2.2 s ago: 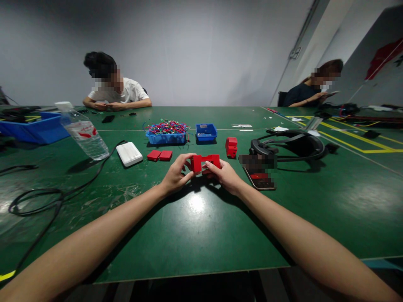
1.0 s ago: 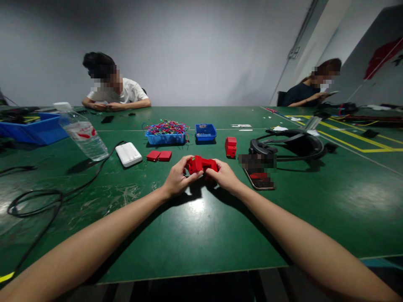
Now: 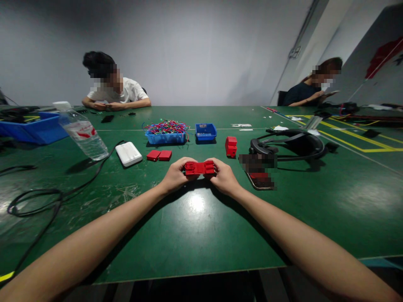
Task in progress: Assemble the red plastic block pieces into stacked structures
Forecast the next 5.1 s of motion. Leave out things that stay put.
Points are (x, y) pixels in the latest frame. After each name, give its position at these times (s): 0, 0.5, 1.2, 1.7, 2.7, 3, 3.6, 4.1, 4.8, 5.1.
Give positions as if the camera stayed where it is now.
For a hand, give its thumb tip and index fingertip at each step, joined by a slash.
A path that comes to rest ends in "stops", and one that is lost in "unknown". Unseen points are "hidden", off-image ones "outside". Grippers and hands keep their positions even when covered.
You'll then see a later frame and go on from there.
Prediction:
red U-shaped plastic base block: (200, 169) (202, 167) (202, 167) (195, 161) (203, 169) (202, 171) stops
left hand: (200, 177)/(198, 165) (198, 169)/(194, 158) (199, 178)/(199, 164) (195, 168)/(188, 157) (198, 182)/(200, 170) (203, 187)/(199, 172) (198, 171)/(196, 178) (197, 170)/(196, 177) stops
right hand: (208, 175)/(203, 166) (211, 171)/(210, 158) (208, 169)/(205, 160) (210, 167)/(205, 151) (205, 163)/(208, 155) (204, 165)/(207, 156) (203, 167)/(203, 159) stops

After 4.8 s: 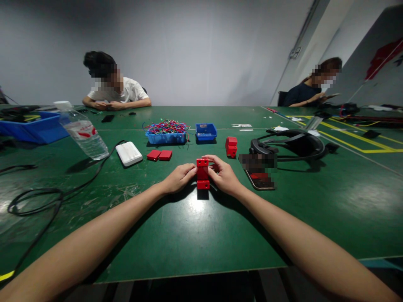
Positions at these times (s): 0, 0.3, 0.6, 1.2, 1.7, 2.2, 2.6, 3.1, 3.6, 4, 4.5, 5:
flat red plastic block piece: (165, 155) (165, 155) (165, 155) (167, 154) (189, 162) (210, 171) (211, 172) (209, 172) (209, 172) (208, 171) (209, 176) (209, 180)
flat red plastic block piece: (154, 155) (154, 155) (154, 155) (154, 155) (154, 155) (154, 155) (174, 156) (196, 158) (198, 159) (204, 160) (211, 161) (219, 158)
left hand: (198, 169)/(198, 176) (198, 167)/(198, 176) (196, 171)/(198, 170) (174, 160)/(168, 152) (192, 168)/(192, 156) (181, 160)/(176, 150) (175, 160)/(169, 151) (194, 176)/(200, 159) (191, 165)/(194, 151) (199, 193)/(202, 158) (196, 194)/(201, 163) (199, 194)/(200, 162)
right hand: (206, 169)/(201, 159) (206, 169)/(201, 159) (206, 170)/(200, 160) (206, 172)/(200, 161) (207, 172)/(200, 161) (205, 173)/(200, 163) (205, 173)/(199, 163) (204, 174)/(197, 163) (204, 174)/(197, 164) (204, 174)/(197, 164) (202, 174)/(195, 165) (206, 187)/(205, 176)

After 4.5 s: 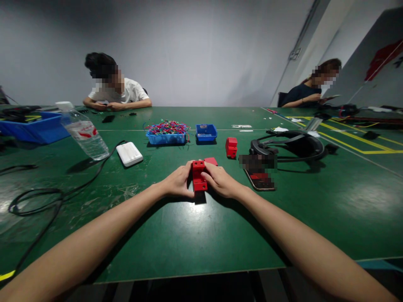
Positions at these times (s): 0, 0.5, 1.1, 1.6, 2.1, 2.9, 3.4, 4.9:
flat red plastic block piece: (209, 176) (209, 180) (214, 175) (211, 170) (214, 164) (214, 163) (216, 160) (213, 156)
flat red plastic block piece: (211, 161) (219, 159) stops
right hand: (202, 175)/(196, 166) (206, 187)/(205, 176) (210, 181)/(214, 173) (208, 174)/(203, 163) (218, 156)/(212, 157) (209, 169)/(210, 159) (222, 167)/(220, 157) (208, 164)/(214, 149)

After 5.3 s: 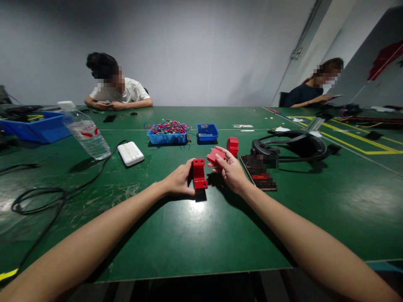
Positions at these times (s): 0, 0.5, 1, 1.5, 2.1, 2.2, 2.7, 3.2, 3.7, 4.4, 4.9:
flat red plastic block piece: (216, 157) (216, 160) (220, 162) (217, 160) (218, 159) (214, 159) (205, 168) stops
right hand: (214, 156)/(216, 148) (212, 167)/(213, 157) (222, 164)/(222, 157) (209, 163)/(209, 158) (215, 154)/(213, 162) (217, 152)/(210, 158) (205, 165)/(202, 154) (207, 166)/(202, 154) (205, 171)/(200, 155) stops

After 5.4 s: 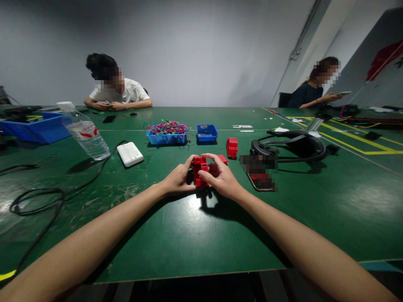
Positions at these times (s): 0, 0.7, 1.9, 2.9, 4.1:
right hand: (199, 173)/(201, 158) (201, 174)/(200, 157) (201, 171)/(200, 158) (202, 172)/(197, 159) (204, 165)/(198, 162)

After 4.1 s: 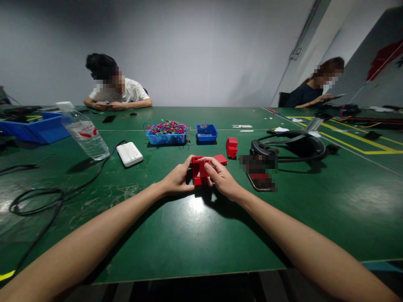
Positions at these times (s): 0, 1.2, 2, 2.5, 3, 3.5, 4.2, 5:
right hand: (204, 164)/(198, 162) (201, 169)/(198, 164) (201, 169)/(205, 163) (202, 168)/(204, 163) (202, 167)/(203, 164) (202, 166)/(207, 154) (212, 163)/(211, 156) (214, 169)/(212, 161)

